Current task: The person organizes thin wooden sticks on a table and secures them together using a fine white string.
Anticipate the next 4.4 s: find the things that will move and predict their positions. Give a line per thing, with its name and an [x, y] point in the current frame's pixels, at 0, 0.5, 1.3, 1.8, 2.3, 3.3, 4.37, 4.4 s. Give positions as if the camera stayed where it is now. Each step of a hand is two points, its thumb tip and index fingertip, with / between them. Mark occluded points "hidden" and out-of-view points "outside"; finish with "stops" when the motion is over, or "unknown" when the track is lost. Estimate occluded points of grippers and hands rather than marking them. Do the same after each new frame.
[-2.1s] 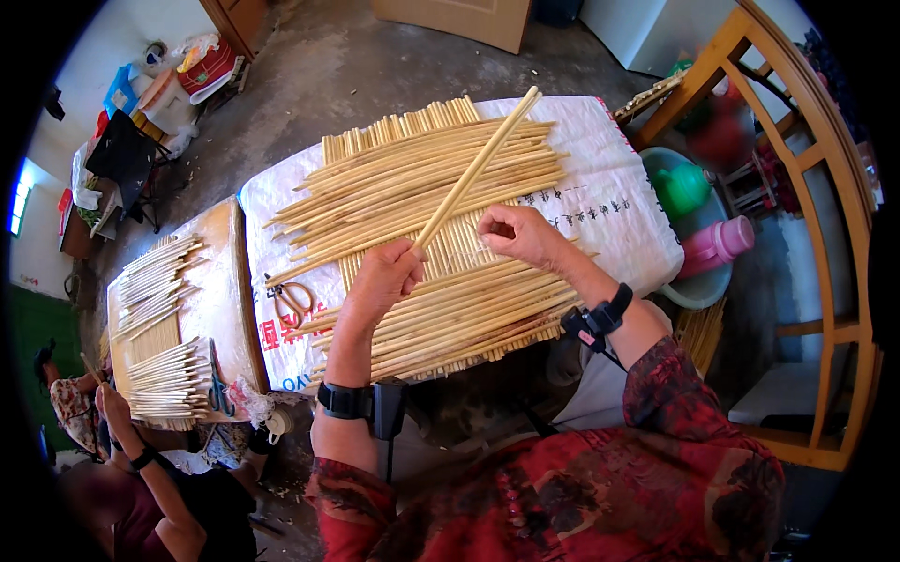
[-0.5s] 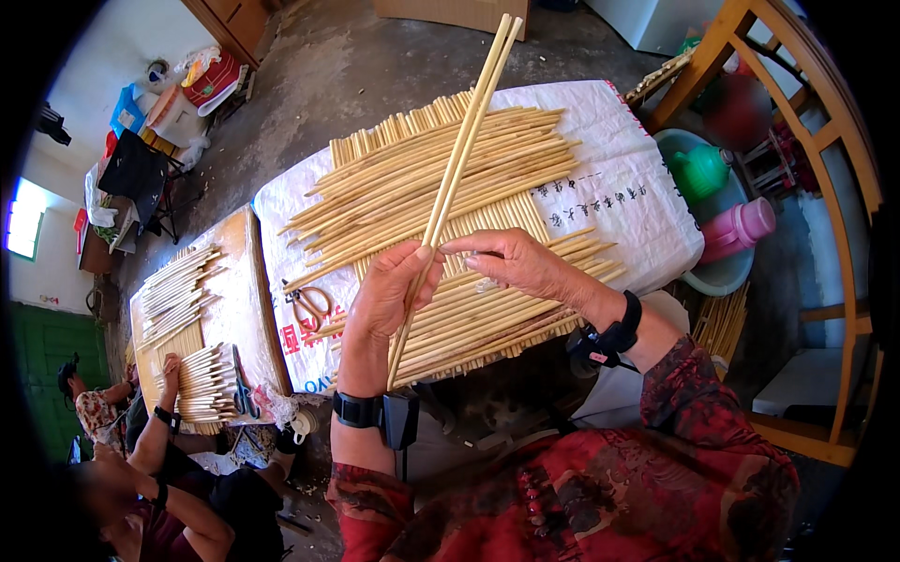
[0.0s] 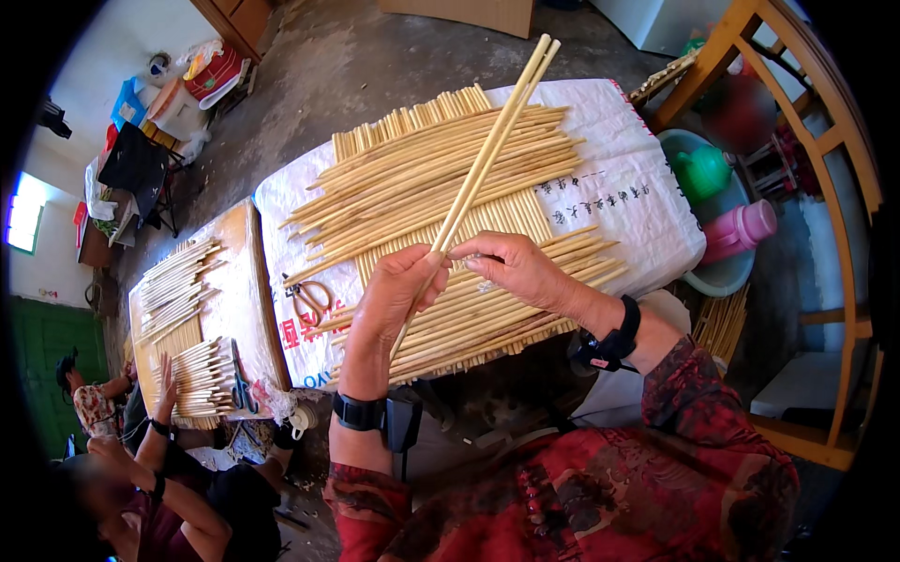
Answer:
pair of thin wooden sticks: [439, 250] [446, 255] [450, 261] [454, 264] [464, 271] [462, 253] [468, 250] [468, 250]
fine white string: [487, 285] [484, 287] [486, 284] [485, 285] [480, 288] [471, 266] stops
left hand: [436, 253]/[448, 265] [444, 257]/[458, 267] [448, 265]/[461, 277] [453, 269]/[466, 282] [465, 276]/[474, 290] [460, 261]/[461, 272] stops
right hand: [473, 267]/[455, 255] [479, 268]/[469, 259] [494, 278]/[478, 273] [492, 281]/[486, 279] [485, 276]/[478, 279] [478, 252]/[474, 262] stops

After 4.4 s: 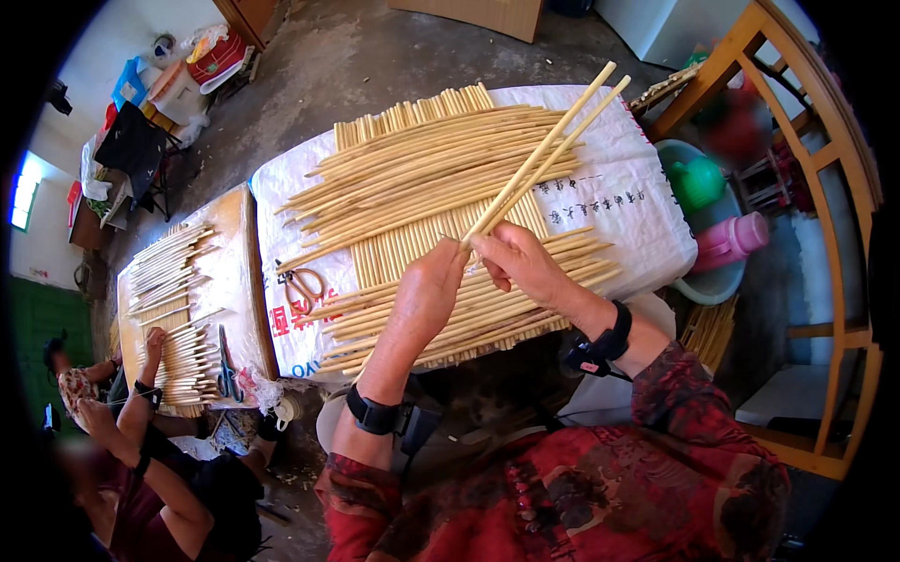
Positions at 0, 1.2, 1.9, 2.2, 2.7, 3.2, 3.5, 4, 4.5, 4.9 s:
pair of thin wooden sticks: [467, 243] [441, 219] [447, 237] [454, 233] [452, 229] [447, 241] [447, 243] [447, 235] [444, 233] [455, 254]
fine white string: [470, 259] [438, 205] [505, 161] [468, 208] [456, 213] [465, 158] [471, 160] [469, 165] [450, 159] [460, 166]
left hand: [463, 256]/[455, 264] [443, 231]/[438, 235] [452, 239]/[445, 244] [443, 243]/[437, 246] [440, 235]/[434, 239] [444, 246]/[433, 255] [443, 246]/[435, 252] [436, 243]/[440, 229] [475, 262]/[459, 229] [485, 275]/[465, 243]
right hand: [475, 240]/[470, 251] [443, 204]/[458, 205] [558, 43]/[545, 46] [467, 225]/[461, 212] [464, 213]/[467, 207] [480, 123]/[479, 130] [481, 123]/[480, 129] [476, 129]/[477, 136] [453, 126]/[453, 133] [464, 128]/[465, 135]

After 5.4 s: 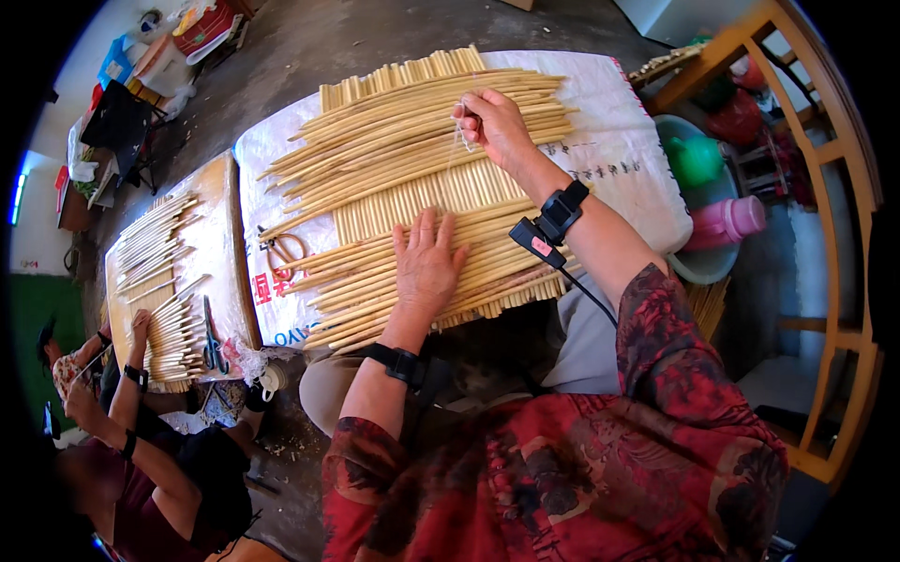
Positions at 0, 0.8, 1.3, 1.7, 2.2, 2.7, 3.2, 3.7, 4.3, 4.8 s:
fine white string: [460, 133] [470, 210] [475, 207] [463, 222] [461, 217] [480, 195] [514, 185] [499, 169] [489, 180] [488, 185]
left hand: [464, 247]/[447, 214] [456, 249]/[442, 212] [459, 243]/[446, 207] [464, 275]/[448, 235] unknown
right hand: [463, 97]/[462, 103] [482, 204]/[482, 201] [489, 191]/[486, 192] [479, 209]/[477, 207] [476, 203]/[475, 204] [483, 180]/[481, 186] [514, 151]/[511, 158] [515, 145]/[507, 151] [512, 151]/[507, 149] [502, 182]/[502, 179]

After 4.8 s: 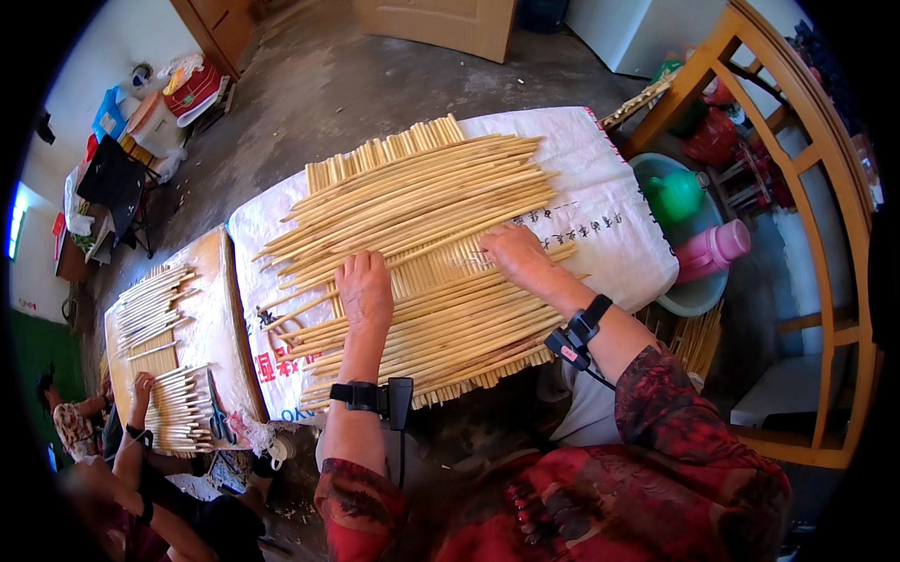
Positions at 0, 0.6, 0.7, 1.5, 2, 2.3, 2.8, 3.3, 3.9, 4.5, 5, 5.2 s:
thin wooden stick: [401, 256] [416, 258] [413, 249] [439, 238] [420, 251] [423, 254] [438, 245] [439, 246] [404, 263] [395, 282] [400, 296] [397, 298]
thin wooden stick: [404, 260] [423, 259] [424, 261] [439, 230] [420, 242] [423, 244] [437, 237] [438, 238] [403, 256] [400, 268] [461, 232] [449, 247]
left hand: [379, 270]/[380, 268] [382, 276]/[381, 268] [379, 278]/[381, 268] [399, 266]/[403, 242] [371, 256]/[384, 242] [364, 257]/[375, 249] [347, 265]/[357, 256] [352, 266]/[367, 255] [369, 263]/[379, 253] [394, 267]/[407, 251] [400, 284]/[412, 281] [404, 285]/[414, 282]
right hand: [490, 253]/[490, 250] [491, 252]/[488, 251] [486, 249]/[484, 248] [485, 212]/[469, 214] [479, 225]/[466, 219] [486, 224]/[466, 225] [498, 215]/[475, 222] [496, 222]/[479, 228] [484, 246]/[471, 259] [488, 257]/[487, 246] [506, 224]/[504, 220] [480, 238]/[480, 236]

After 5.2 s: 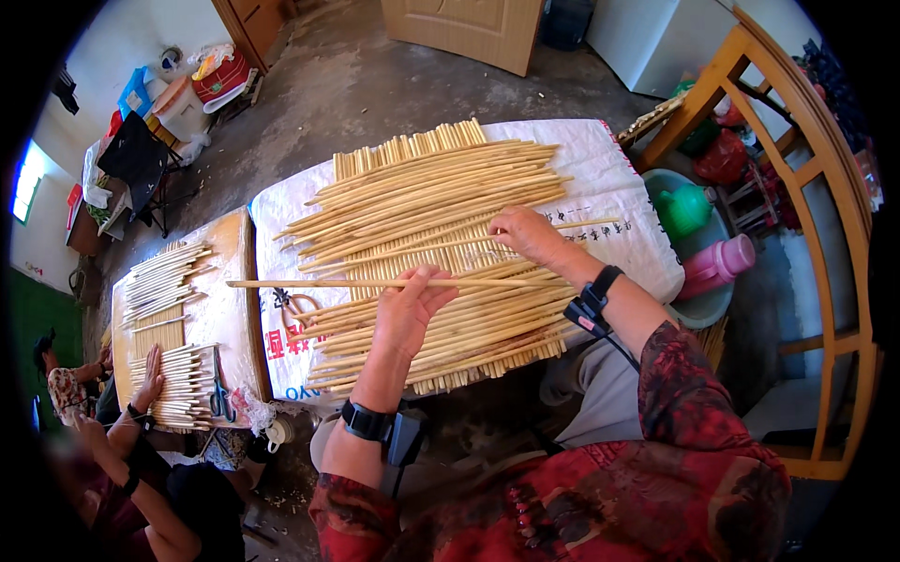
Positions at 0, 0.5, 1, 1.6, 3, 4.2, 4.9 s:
thin wooden stick: [415, 282] [404, 284] [390, 286] [394, 284] [405, 280] [299, 480] [357, 496]
thin wooden stick: [467, 240] [429, 262] stops
thin wooden stick: hidden hidden hidden [476, 166] [512, 134] [430, 128] [495, 219]
left hand: [423, 270]/[432, 268] [420, 272]/[430, 271] [417, 273]/[428, 273] [412, 270]/[422, 269] [453, 262]/[467, 245] [299, 436]/[295, 404] [360, 523]/[357, 520]
right hand: [496, 235]/[497, 233] [480, 230]/[478, 227] [465, 219]/[464, 220] [515, 174]/[509, 170] [606, 210]/[595, 200] [594, 216]/[585, 200] [573, 228]/[559, 215]

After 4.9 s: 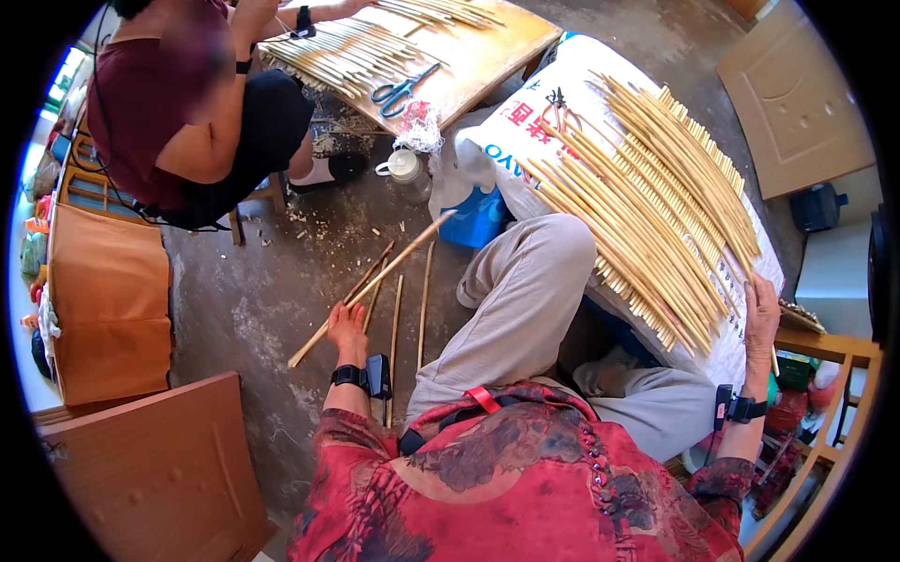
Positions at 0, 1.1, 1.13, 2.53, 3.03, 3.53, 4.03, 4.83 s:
thin wooden stick: [650, 197] [650, 197] [650, 197] [650, 197] [650, 197] [674, 228] [679, 226] [685, 190]
thin wooden stick: [724, 232] [682, 243] [683, 243] [660, 181] [651, 184] [659, 190] [661, 191] [685, 196]
left hand: [341, 306]/[339, 300] [372, 257]/[378, 257] [380, 235]/[386, 235] [646, 138]/[647, 151] [644, 150]/[646, 162] [648, 154]/[649, 167] [648, 151]/[650, 164] [663, 153]/[667, 162]
right hand: [752, 288]/[753, 274] [712, 284]/[714, 272] [711, 283]/[713, 272] [690, 247]/[692, 248] [689, 250]/[693, 244] [690, 252]/[692, 246] [692, 249]/[694, 247] [710, 244]/[714, 232]

